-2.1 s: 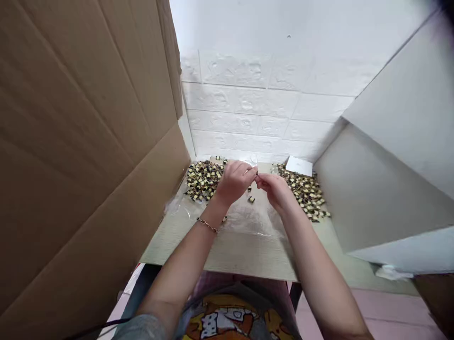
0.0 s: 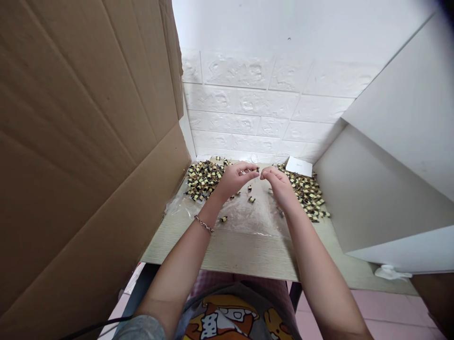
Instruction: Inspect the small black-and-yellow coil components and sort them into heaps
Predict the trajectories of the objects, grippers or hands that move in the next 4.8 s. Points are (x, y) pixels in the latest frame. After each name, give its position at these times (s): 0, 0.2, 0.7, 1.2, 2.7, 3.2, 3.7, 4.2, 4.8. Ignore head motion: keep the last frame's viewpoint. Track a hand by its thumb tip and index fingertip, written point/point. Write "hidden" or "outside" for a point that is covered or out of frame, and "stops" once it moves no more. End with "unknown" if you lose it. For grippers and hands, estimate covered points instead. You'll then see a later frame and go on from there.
left hand: (259, 174)/(259, 170) (261, 173)/(261, 171) (260, 175)/(263, 178) (259, 177)/(260, 183) (253, 170)/(259, 174) stops
right hand: (264, 172)/(262, 180) (265, 172)/(263, 180) (267, 172)/(265, 179) (265, 173)/(263, 178) (265, 173)/(263, 181) (262, 172)/(261, 171) stops

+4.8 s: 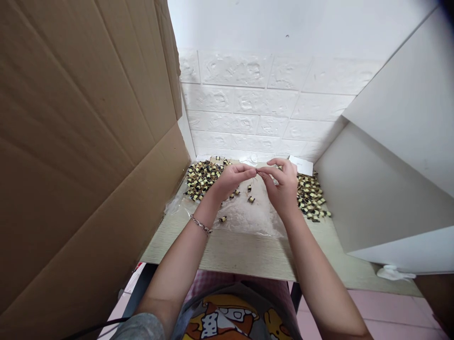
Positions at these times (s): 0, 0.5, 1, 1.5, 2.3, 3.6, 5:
small black-and-yellow coil: (257, 171) (248, 164) (250, 166) (253, 169) (254, 173) (251, 170) (257, 174)
left hand: (257, 172)/(260, 175) (252, 168)/(251, 161) (254, 170)/(254, 164) (256, 173)/(256, 166) (258, 175)/(255, 170) (256, 173)/(252, 168) (262, 176)/(256, 173)
right hand: (262, 171)/(258, 170) (263, 169)/(259, 169) (259, 169)/(254, 172) (261, 169)/(260, 170) (262, 169)/(263, 171) (276, 165)/(273, 165) (264, 169)/(265, 173)

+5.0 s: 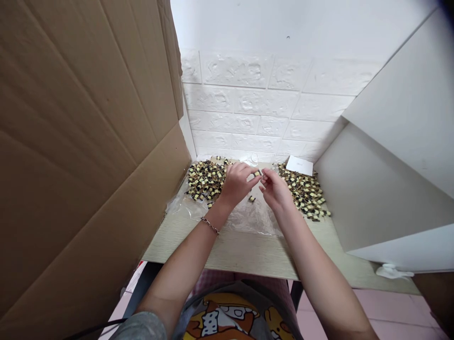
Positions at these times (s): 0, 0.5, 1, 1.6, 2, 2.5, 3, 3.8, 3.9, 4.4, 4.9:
left hand: (263, 176)/(257, 172) (264, 177)/(259, 174) (264, 182)/(260, 178) (256, 180)/(252, 181) (260, 177)/(255, 175) (261, 175)/(257, 171) (261, 175)/(257, 171) (262, 175)/(258, 171) (262, 175)/(257, 171) stops
right hand: (265, 168)/(266, 173) (265, 169)/(269, 178) (263, 171)/(265, 178) (254, 175)/(253, 180) (264, 170)/(263, 176) (267, 166)/(266, 172) (265, 167)/(265, 175) (267, 167)/(266, 176) (268, 168)/(267, 175) (268, 166)/(265, 168) (267, 167)/(265, 171)

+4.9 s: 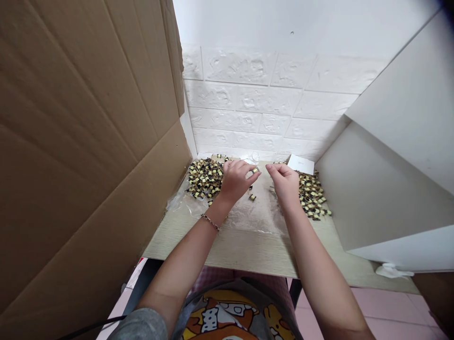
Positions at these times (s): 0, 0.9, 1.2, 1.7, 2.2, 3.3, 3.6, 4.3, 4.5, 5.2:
left hand: (260, 173)/(255, 170) (261, 173)/(256, 172) (261, 173)/(256, 171) (260, 173)/(256, 171) (260, 173)/(256, 171) (264, 175)/(260, 171) (266, 175)/(261, 170) (264, 177)/(261, 171) (264, 177)/(262, 171) (258, 179)/(253, 180)
right hand: (268, 165)/(266, 169) (265, 169)/(264, 172) (263, 169)/(262, 170) (262, 170)/(260, 169) (264, 168)/(261, 170) (269, 165)/(265, 170) (267, 166)/(267, 174) (267, 167)/(266, 175) (268, 167)/(267, 175) (257, 174)/(260, 179)

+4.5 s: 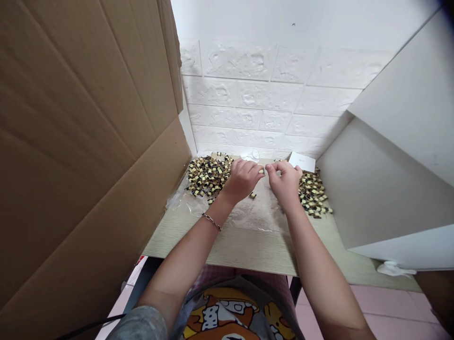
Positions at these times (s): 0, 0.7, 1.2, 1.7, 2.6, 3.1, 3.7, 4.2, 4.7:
small black-and-yellow coil: (262, 171) (256, 174) (250, 170) (256, 164) (253, 167) stops
left hand: (265, 175)/(262, 169) (258, 177)/(253, 178) (252, 170)/(250, 168) (259, 167)/(261, 168) (256, 169)/(254, 164) stops
right hand: (268, 164)/(267, 173) (257, 172)/(260, 177) (251, 176)/(250, 179) (264, 168)/(262, 167) (256, 171)/(258, 172) (263, 169)/(263, 174) (268, 166)/(268, 174) (266, 167)/(266, 174) (256, 171)/(258, 177)

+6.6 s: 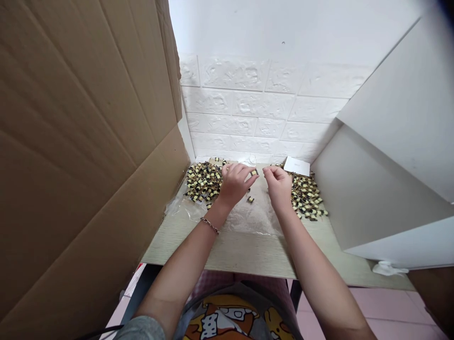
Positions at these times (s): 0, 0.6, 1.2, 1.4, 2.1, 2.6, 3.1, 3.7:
right hand: (265, 168)/(263, 171) (265, 170)/(262, 172) (264, 170)/(262, 174) (267, 168)/(264, 172) (275, 166)/(264, 164) (259, 171)/(257, 171) (261, 170)/(258, 174) (270, 167)/(269, 171)

